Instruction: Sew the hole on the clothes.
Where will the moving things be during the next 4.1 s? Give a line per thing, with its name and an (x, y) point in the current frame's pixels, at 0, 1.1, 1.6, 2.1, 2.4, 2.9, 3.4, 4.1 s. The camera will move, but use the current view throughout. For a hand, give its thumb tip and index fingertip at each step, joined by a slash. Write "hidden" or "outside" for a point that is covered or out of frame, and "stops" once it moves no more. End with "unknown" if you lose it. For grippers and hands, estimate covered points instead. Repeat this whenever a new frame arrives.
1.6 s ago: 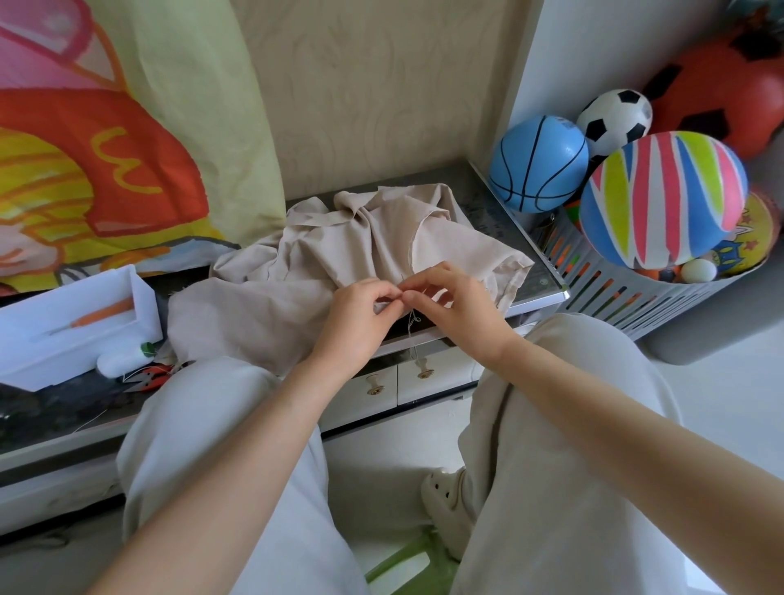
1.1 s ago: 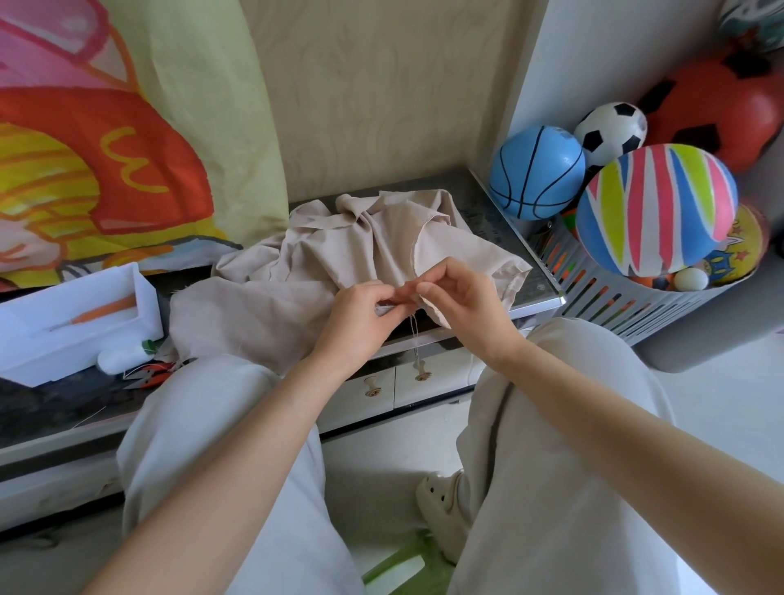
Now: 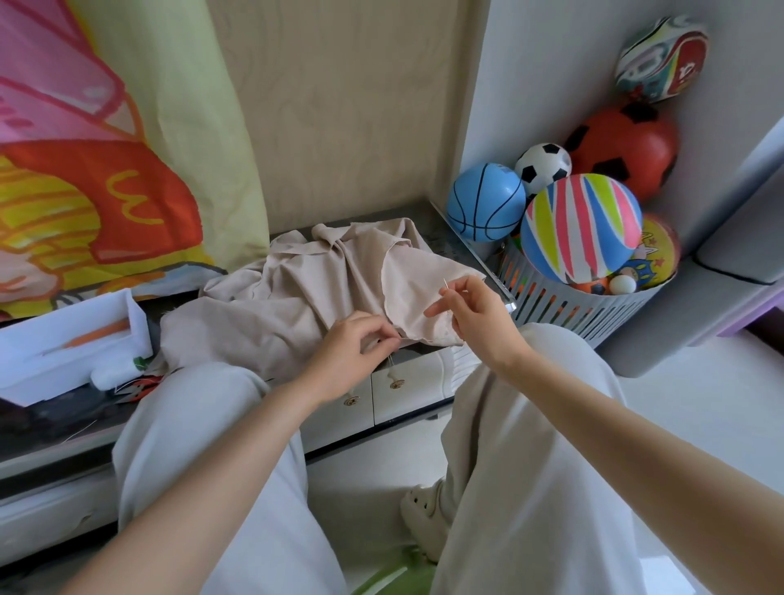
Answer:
sewing needle with white thread: (446, 287) (461, 319) (453, 340) (448, 356) (430, 361) (398, 370) (399, 377) (399, 397)
left hand: (397, 341)/(400, 346) (401, 359)/(407, 367) (389, 379)/(392, 387) (378, 370)/(371, 367) (362, 371)/(359, 368) (353, 356)/(352, 365) (360, 361)/(358, 368) (360, 362)/(357, 371)
right hand: (445, 286)/(440, 294) (459, 317)/(453, 325) (446, 334)/(441, 343) (442, 356)/(442, 358) (425, 370)/(418, 364) (398, 377)/(395, 366) (400, 375)/(403, 385) (392, 408)/(392, 413)

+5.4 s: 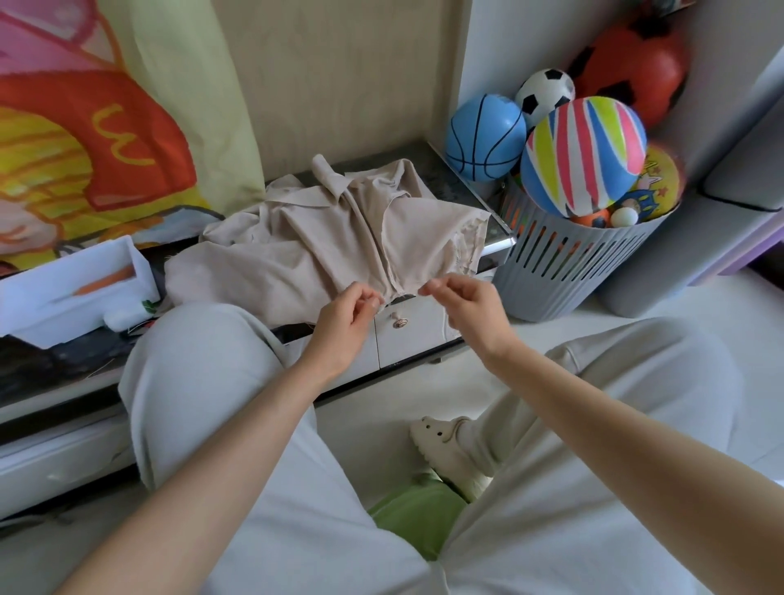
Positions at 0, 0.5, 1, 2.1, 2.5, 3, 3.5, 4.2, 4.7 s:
sewing needle with white thread: (423, 291) (462, 293) (391, 322) (474, 323) (461, 297) (405, 292) (379, 271) (399, 244) (418, 250)
left hand: (374, 298)/(380, 304) (371, 309)/(378, 316) (380, 313)/(385, 319) (386, 341)/(386, 347) (387, 357)/(388, 348) (354, 321)/(347, 306) (353, 283)/(354, 281) (355, 272)/(353, 262) (360, 288)/(372, 290)
right hand: (429, 281)/(418, 293) (463, 288)/(455, 294) (392, 323)/(390, 335) (469, 315)/(465, 328) (449, 310)/(455, 299) (408, 308)/(402, 287) (378, 279)/(377, 278) (396, 242)/(397, 254) (416, 248)/(415, 260)

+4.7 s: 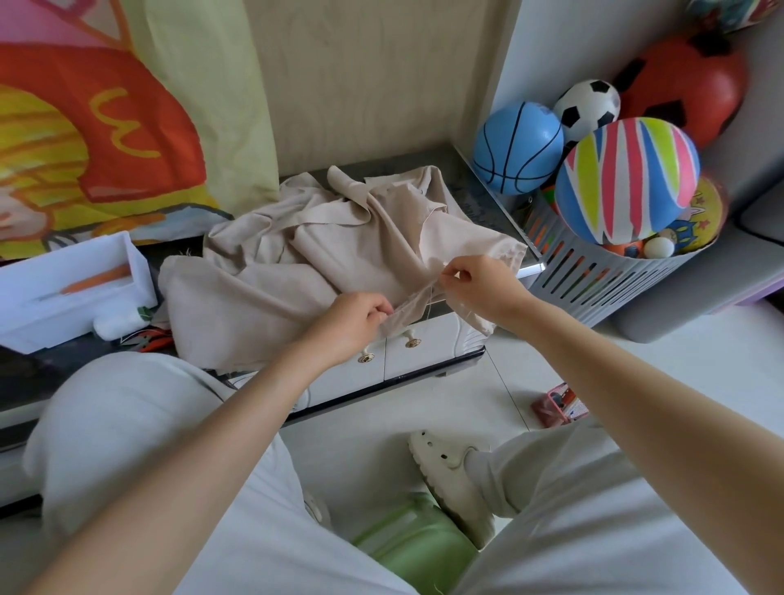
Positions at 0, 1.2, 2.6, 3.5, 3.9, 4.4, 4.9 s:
sewing needle with white thread: (445, 274) (455, 277) (432, 305) (433, 298) (428, 299) (426, 298) (428, 292)
left hand: (379, 310)/(390, 313) (417, 290)/(416, 294) (413, 294)/(413, 298) (427, 301)/(427, 299) (412, 285)/(414, 287) (411, 293)/(412, 295) (411, 296)/(415, 295)
right hand: (443, 272)/(439, 284) (451, 282)/(449, 293) (443, 309)/(435, 313) (441, 299)/(436, 308) (442, 312)/(428, 305) (437, 304)/(427, 308) (441, 281)/(433, 290)

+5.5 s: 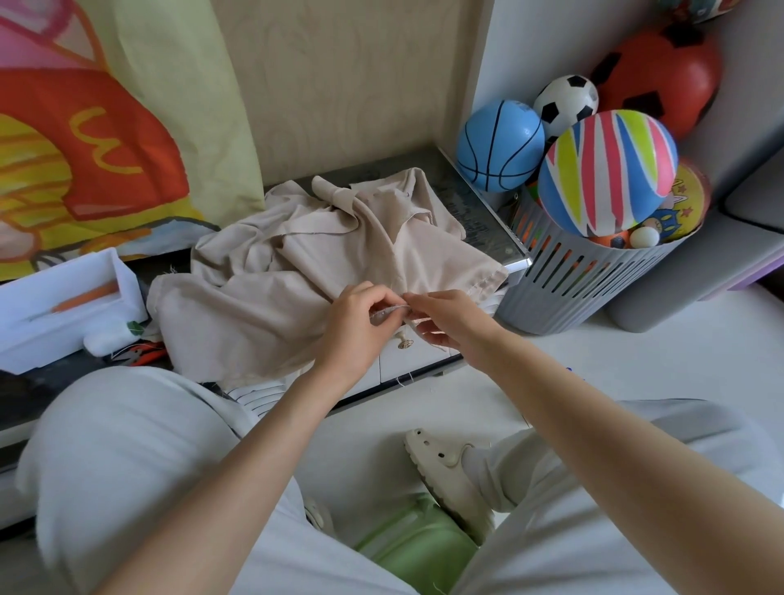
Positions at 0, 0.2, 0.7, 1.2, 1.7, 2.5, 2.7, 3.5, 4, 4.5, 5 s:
beige shirt: (321, 270) (319, 269) (323, 267) (326, 276) (328, 272) (321, 274) (323, 273) (333, 286) (336, 304) (306, 337) (306, 337)
sewing needle with white thread: (407, 303) (407, 302) (415, 300) (417, 306) (416, 299) (448, 264) (471, 260) (497, 293) (524, 192) (525, 220) (419, 307)
left hand: (401, 308)/(401, 310) (401, 309)/(400, 311) (409, 307)/(409, 308) (403, 276)/(407, 287) (396, 260)/(398, 273) (404, 300)/(405, 304) (397, 302)/(399, 305) (393, 323)/(401, 323) (458, 336)/(466, 343) (401, 301)/(427, 309) (407, 277)/(448, 287)
right hand: (401, 293)/(398, 310) (406, 298)/(409, 305) (419, 299)/(417, 300) (419, 312)/(420, 317) (413, 307)/(415, 314) (452, 260)/(445, 263) (481, 252)/(471, 253) (507, 284)/(487, 292) (530, 161)/(515, 174) (529, 199)/(514, 219) (390, 321)/(411, 351)

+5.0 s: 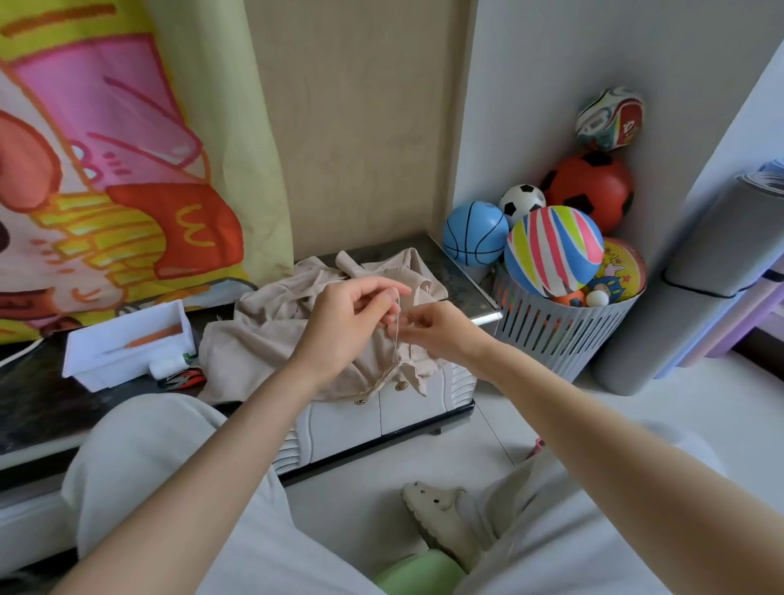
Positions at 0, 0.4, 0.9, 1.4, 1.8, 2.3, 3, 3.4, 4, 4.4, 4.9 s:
beige shirt: (318, 319) (318, 319) (331, 330) (331, 320) (327, 310) (323, 302) stops
sewing needle with white thread: (398, 313) (415, 282) (440, 264) (452, 281) (416, 321) (395, 329) (383, 303) (394, 300) (392, 313) (400, 320) (424, 319)
left hand: (390, 292)/(412, 293) (390, 331)/(401, 302) (405, 368)/(385, 346) (361, 334)/(366, 335) (357, 325)/(361, 327) (352, 321)/(356, 326) (366, 314)/(370, 325) (365, 311)/(371, 322) (377, 308)/(384, 315) (375, 309)/(380, 318) (376, 326)/(376, 331)
right hand: (381, 330)/(394, 345) (402, 296)/(411, 314) (419, 274)/(417, 289) (441, 286)/(437, 299) (399, 335)/(401, 322) (387, 335)/(390, 342) (369, 317)/(371, 322) (383, 305)/(387, 317) (381, 323)/(388, 320) (392, 321)/(398, 323) (413, 320)/(420, 326)

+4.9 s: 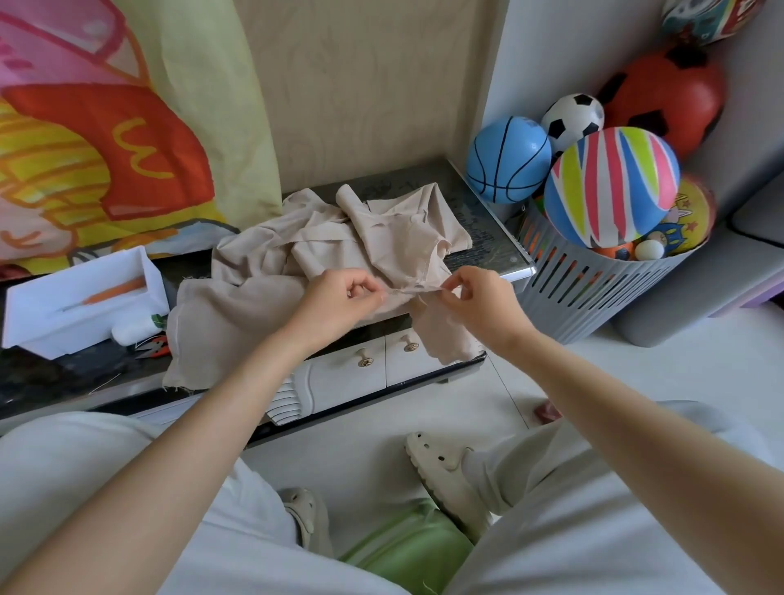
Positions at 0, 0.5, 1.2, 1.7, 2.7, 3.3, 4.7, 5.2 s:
sewing needle with white thread: (446, 285) (432, 293) (403, 312) (400, 314) (399, 333) (401, 329) (398, 314) (402, 305)
left hand: (386, 292)/(386, 300) (394, 317)/(395, 315) (386, 320)/(388, 317) (381, 316)/(383, 318) (378, 339)/(378, 335) (382, 335)/(379, 335) (389, 334)/(387, 334) (380, 324)/(379, 325)
right hand: (432, 286)/(441, 292) (446, 286)/(430, 297) (416, 305)/(404, 312) (417, 307)/(403, 314) (417, 317)/(400, 332) (420, 312)/(400, 325) (398, 315)/(400, 306) (424, 289)/(417, 264)

